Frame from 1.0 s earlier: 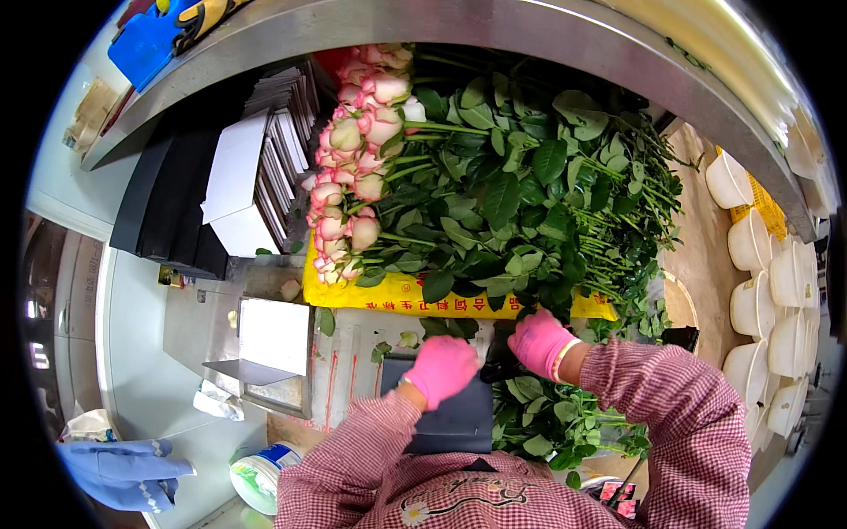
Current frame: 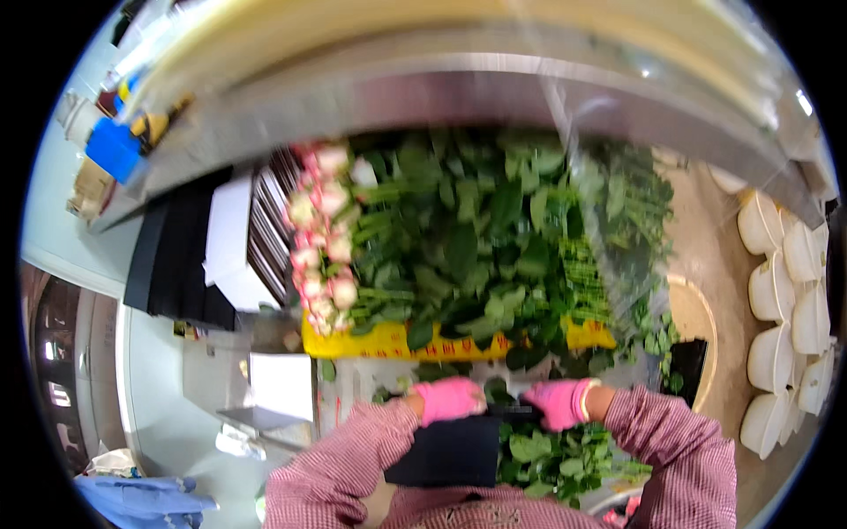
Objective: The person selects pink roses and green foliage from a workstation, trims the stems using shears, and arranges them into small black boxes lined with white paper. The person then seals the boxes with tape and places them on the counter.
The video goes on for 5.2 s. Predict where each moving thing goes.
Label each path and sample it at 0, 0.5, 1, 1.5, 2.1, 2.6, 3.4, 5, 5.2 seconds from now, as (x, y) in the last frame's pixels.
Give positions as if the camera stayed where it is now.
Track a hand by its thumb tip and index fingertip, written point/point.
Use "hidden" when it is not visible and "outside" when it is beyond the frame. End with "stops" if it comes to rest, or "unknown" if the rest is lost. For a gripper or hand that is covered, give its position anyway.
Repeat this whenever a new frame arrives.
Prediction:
rose bouquet in black wrapper: (500, 452) (500, 452) (496, 444) (495, 444) (536, 421) (528, 424) outside (623, 417) (668, 437)
black stapler: (513, 411) (554, 398) (502, 489) (491, 497) (543, 497) (518, 464) (198, 409) hidden hidden
black stem cutter lever: (686, 373) (686, 373) (686, 373) (686, 373) (686, 373) (686, 373) (686, 373) (686, 373) (671, 418)
left hand: (480, 413)/(479, 410) (464, 492)/(482, 470) (462, 484)/(464, 483) (458, 480)/(462, 479) (497, 435)/(509, 421) (484, 439)/(491, 434) (233, 425)/(234, 403) (625, 400)/(632, 380) (667, 417)/(681, 396)
right hand: (541, 424)/(532, 405) (557, 440)/(568, 423) (490, 506)/(499, 497) (477, 507)/(490, 494) (526, 512)/(526, 505) (499, 471)/(509, 461) outside/(365, 497) (690, 452)/(685, 443) (646, 496)/(656, 488)

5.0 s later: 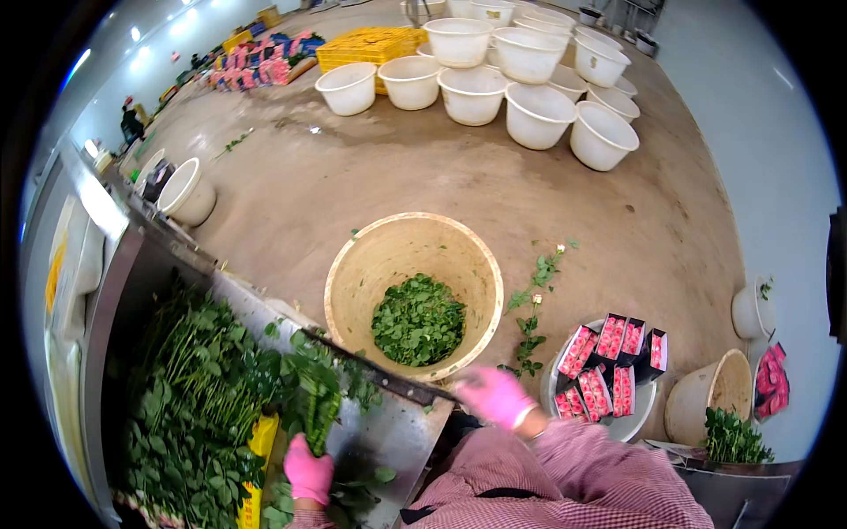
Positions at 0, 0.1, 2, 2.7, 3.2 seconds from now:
rose bouquet in black wrapper: (322, 473) (310, 483) (323, 479) (288, 503) hidden
black stem cutter lever: (408, 387) (418, 386) (449, 376) (344, 388) (344, 388)
left hand: (325, 454)/(310, 441) (313, 463)/(300, 444) (380, 409)/(374, 401) (371, 442)/(367, 437) (368, 451)/(362, 442)
right hand: (450, 399)/(452, 385) (511, 428)/(529, 398) (545, 442)/(552, 425) (290, 324)/(280, 299) (71, 254)/(79, 231)

